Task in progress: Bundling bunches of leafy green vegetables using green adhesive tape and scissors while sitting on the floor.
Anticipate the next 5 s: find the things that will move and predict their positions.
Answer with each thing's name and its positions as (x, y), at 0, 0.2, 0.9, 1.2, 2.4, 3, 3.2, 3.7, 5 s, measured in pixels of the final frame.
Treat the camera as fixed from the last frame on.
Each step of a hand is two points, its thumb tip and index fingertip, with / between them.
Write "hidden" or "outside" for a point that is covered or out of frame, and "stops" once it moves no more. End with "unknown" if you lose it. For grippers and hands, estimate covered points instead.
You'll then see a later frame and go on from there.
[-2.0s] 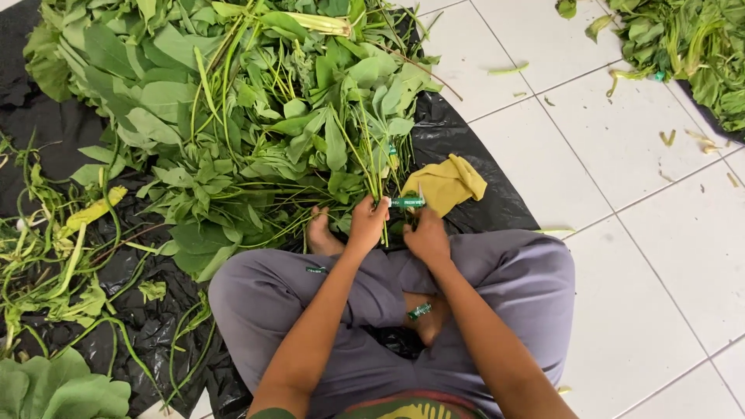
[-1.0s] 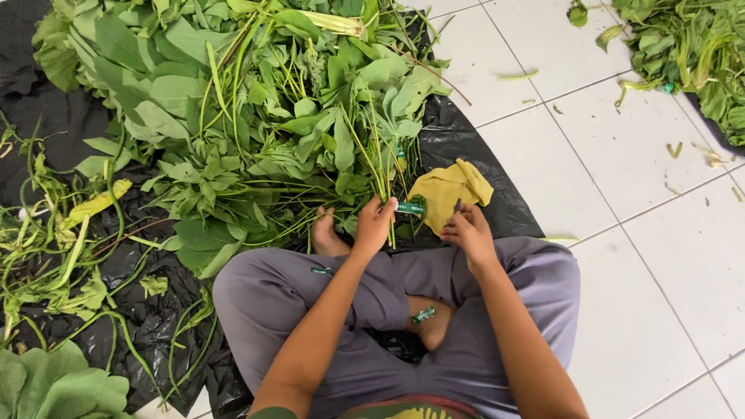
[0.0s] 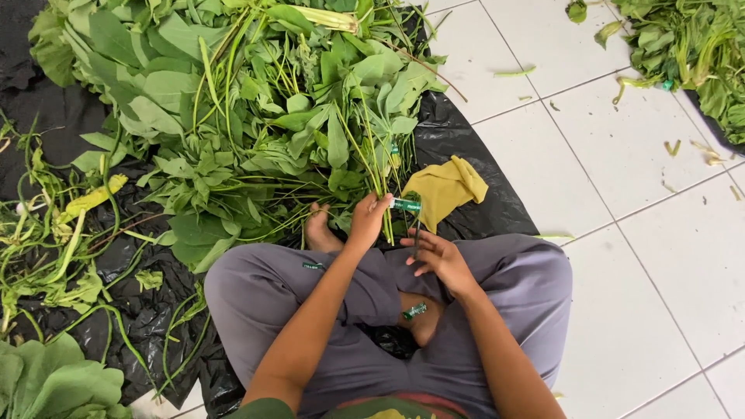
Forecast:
roll of green tape: (407, 204) (409, 205) (410, 199) (414, 198) (417, 202) (412, 207) (383, 239) stops
green-handled scissors: (416, 242) (415, 244) (412, 243) (412, 240) (415, 238) (416, 233) (416, 234) (413, 228) (428, 220)
left hand: (386, 197)/(382, 192) (391, 196)/(384, 188) (386, 197)/(390, 189) (390, 196)/(390, 194) (396, 201)/(396, 195) (392, 198)/(398, 199) (396, 200)/(402, 202) (399, 206)/(400, 209) (417, 213)/(413, 200)
right hand: (418, 254)/(410, 229) (411, 251)/(407, 239) (407, 251)/(410, 252) (413, 240)/(415, 255) (412, 239)/(414, 243) (412, 238)/(415, 239) (412, 239)/(419, 237) (414, 234)/(414, 226) (422, 241)/(414, 235)

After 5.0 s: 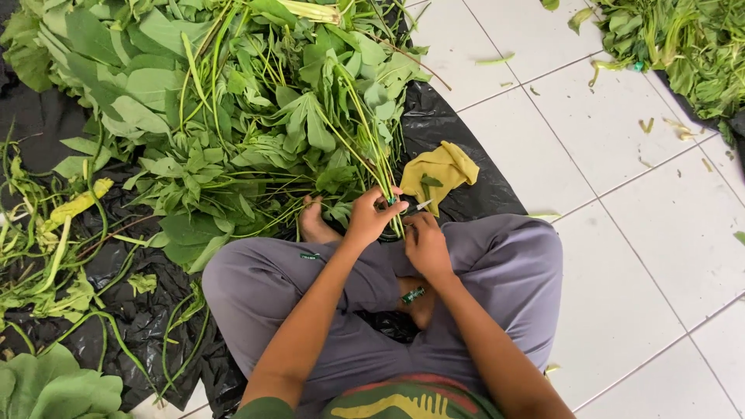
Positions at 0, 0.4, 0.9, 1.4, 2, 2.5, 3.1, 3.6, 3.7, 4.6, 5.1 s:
bunch of long-stemmed green leaves: (355, 137) (364, 142) (365, 142) (365, 143) (365, 141) (360, 135) (340, 150) (242, 174) (198, 196) outside outside
green-handled scissors: (416, 209) (403, 218) stops
left hand: (404, 201)/(399, 189) (411, 210)/(408, 199) (402, 199)/(407, 197) (403, 203)/(406, 199) (402, 204)/(398, 197) (402, 198)/(401, 192) (406, 221)/(378, 189) (321, 247)/(269, 213) (275, 254)/(218, 226) outside outside
right hand: (411, 229)/(404, 223) (409, 218)/(405, 220) (407, 215)/(400, 217) (407, 216)/(403, 218) (407, 214)/(401, 216) (411, 221)/(405, 227) (397, 246)/(407, 258) (356, 278)/(346, 265) (334, 285)/(325, 269) outside outside

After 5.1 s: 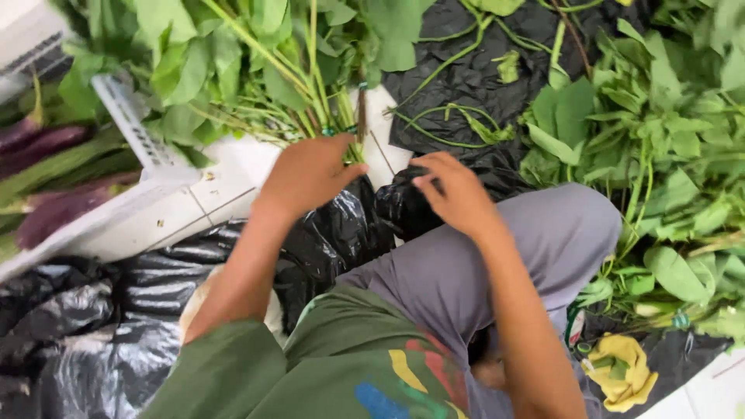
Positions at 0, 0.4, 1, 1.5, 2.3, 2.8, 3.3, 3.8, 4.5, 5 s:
taped bunch of broad pale green leaves: (716, 279) (716, 279) (716, 279) (716, 279) (716, 279) (716, 279) (698, 303) (743, 334) outside outside
single leaf with reddish stem: hidden hidden hidden (728, 335) (728, 210) (671, 216) stops
left hand: (359, 166)/(348, 141) (643, 292)/(661, 274) (699, 378)/(702, 361) (744, 409)/(730, 376) outside (730, 374)/(729, 366) (734, 361)/(732, 347) outside/(724, 351) outside outside
right hand: (421, 180)/(410, 165) (716, 286)/(715, 278) (662, 394)/(682, 391) (684, 396)/(691, 386) (660, 387)/(652, 375) (715, 367)/(729, 371) (723, 352)/(704, 344) outside outside outside

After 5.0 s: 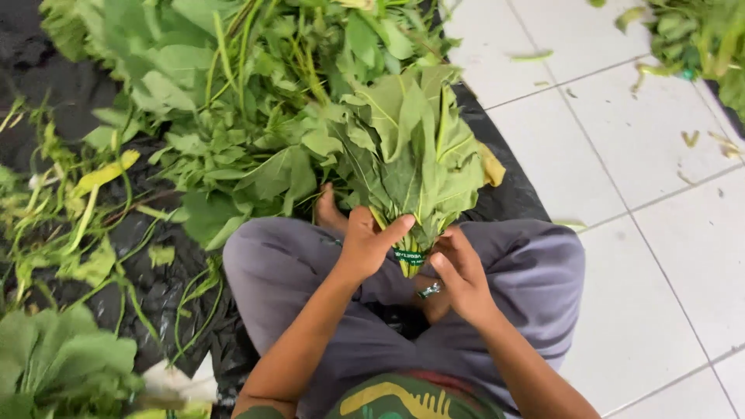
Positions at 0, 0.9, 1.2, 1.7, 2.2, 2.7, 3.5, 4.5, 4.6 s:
roll of green tape: (393, 205) (393, 205) (393, 205) (393, 205) (393, 205) (398, 196) (407, 176) stops
taped bunch of broad pale green leaves: (407, 157) outside outside outside hidden hidden hidden hidden hidden
left hand: (416, 219)/(403, 238) outside outside (184, 297)/(172, 287) (402, 170)/(397, 146) (392, 191)/(401, 169) (400, 180)/(409, 170) (409, 178)/(411, 165) (411, 179)/(412, 166)
right hand: (434, 249)/(423, 234) outside outside (254, 237)/(245, 235) (465, 168)/(459, 155) (446, 185)/(452, 173) (444, 169)/(447, 159) (452, 170)/(452, 155) (451, 171)/(453, 156)

